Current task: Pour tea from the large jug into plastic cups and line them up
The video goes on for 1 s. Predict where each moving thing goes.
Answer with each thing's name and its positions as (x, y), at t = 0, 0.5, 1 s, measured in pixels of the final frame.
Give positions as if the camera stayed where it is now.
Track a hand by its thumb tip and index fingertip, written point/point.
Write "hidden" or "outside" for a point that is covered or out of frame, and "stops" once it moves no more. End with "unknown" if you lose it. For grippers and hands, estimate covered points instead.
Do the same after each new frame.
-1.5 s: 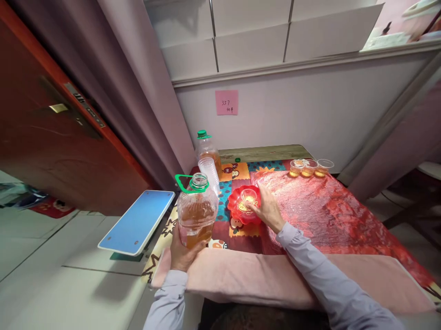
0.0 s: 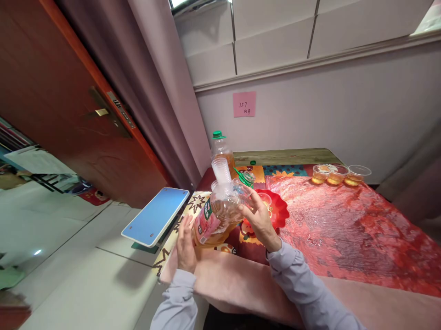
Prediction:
left hand: (189, 226)/(189, 215) (198, 223)/(202, 218) unknown
right hand: (237, 205)/(241, 185) (245, 202)/(243, 191) (248, 203)/(244, 191)

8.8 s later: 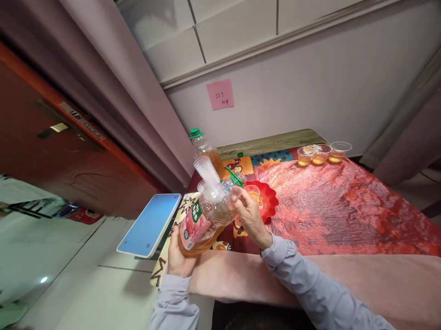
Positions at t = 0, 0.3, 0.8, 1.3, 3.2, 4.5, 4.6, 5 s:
large open tea jug with green handle and pink label: (207, 217) (208, 220) (199, 220) (199, 217) (192, 220) (198, 218) stops
clear plastic cup: (252, 194) (252, 194) (252, 194) (251, 197) (290, 157) (289, 160) stops
left hand: (179, 226)/(188, 215) (183, 224)/(196, 217) (208, 246)/(181, 224) (205, 242)/(180, 224) (203, 238)/(183, 230) (204, 240)/(180, 225) stops
right hand: (231, 196)/(228, 192) (223, 202)/(223, 198) (205, 210)/(208, 197) (259, 196)/(261, 192) (285, 156)/(293, 153) (222, 182)/(219, 181) (219, 186)/(214, 184) (210, 192)/(210, 194)

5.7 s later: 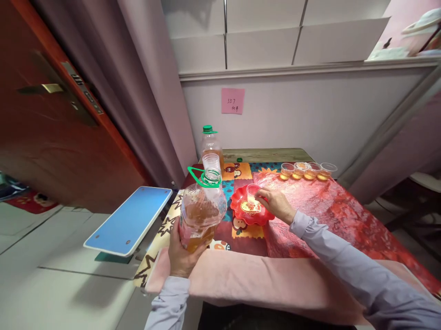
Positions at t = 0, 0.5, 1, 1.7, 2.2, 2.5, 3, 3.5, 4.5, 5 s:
large open tea jug with green handle and pink label: (202, 213) (201, 212) (201, 212) (214, 210) (213, 210) (212, 211) (205, 215) (202, 217) (207, 213) (207, 212)
left hand: (206, 237)/(179, 217) (206, 236)/(179, 216) (204, 237)/(177, 215) (214, 237)/(188, 213) (183, 224)/(187, 221) (184, 222)/(190, 219) (168, 221)/(179, 215) (164, 224)/(172, 217) (168, 212)/(178, 211) (173, 216)/(177, 203)
right hand: (256, 196)/(255, 199) (255, 201)/(258, 183) (250, 200)/(258, 182) (237, 198)/(235, 183) (241, 198)/(237, 182) (244, 196)/(239, 182) (241, 199)/(234, 188) (239, 200)/(231, 192) (245, 197)/(234, 193) (244, 197)/(234, 194)

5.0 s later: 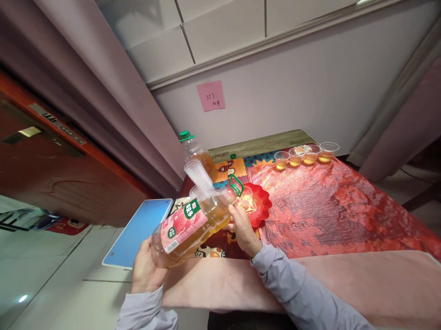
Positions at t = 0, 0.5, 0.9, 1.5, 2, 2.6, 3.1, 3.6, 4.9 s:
right hand: (228, 205)/(221, 201) (229, 204)/(222, 203) (229, 204)/(222, 202) (228, 205)/(221, 203) (228, 205)/(221, 204) (228, 205)/(221, 203) (228, 205)/(222, 205) (228, 204)/(222, 206) (197, 224)/(203, 198)

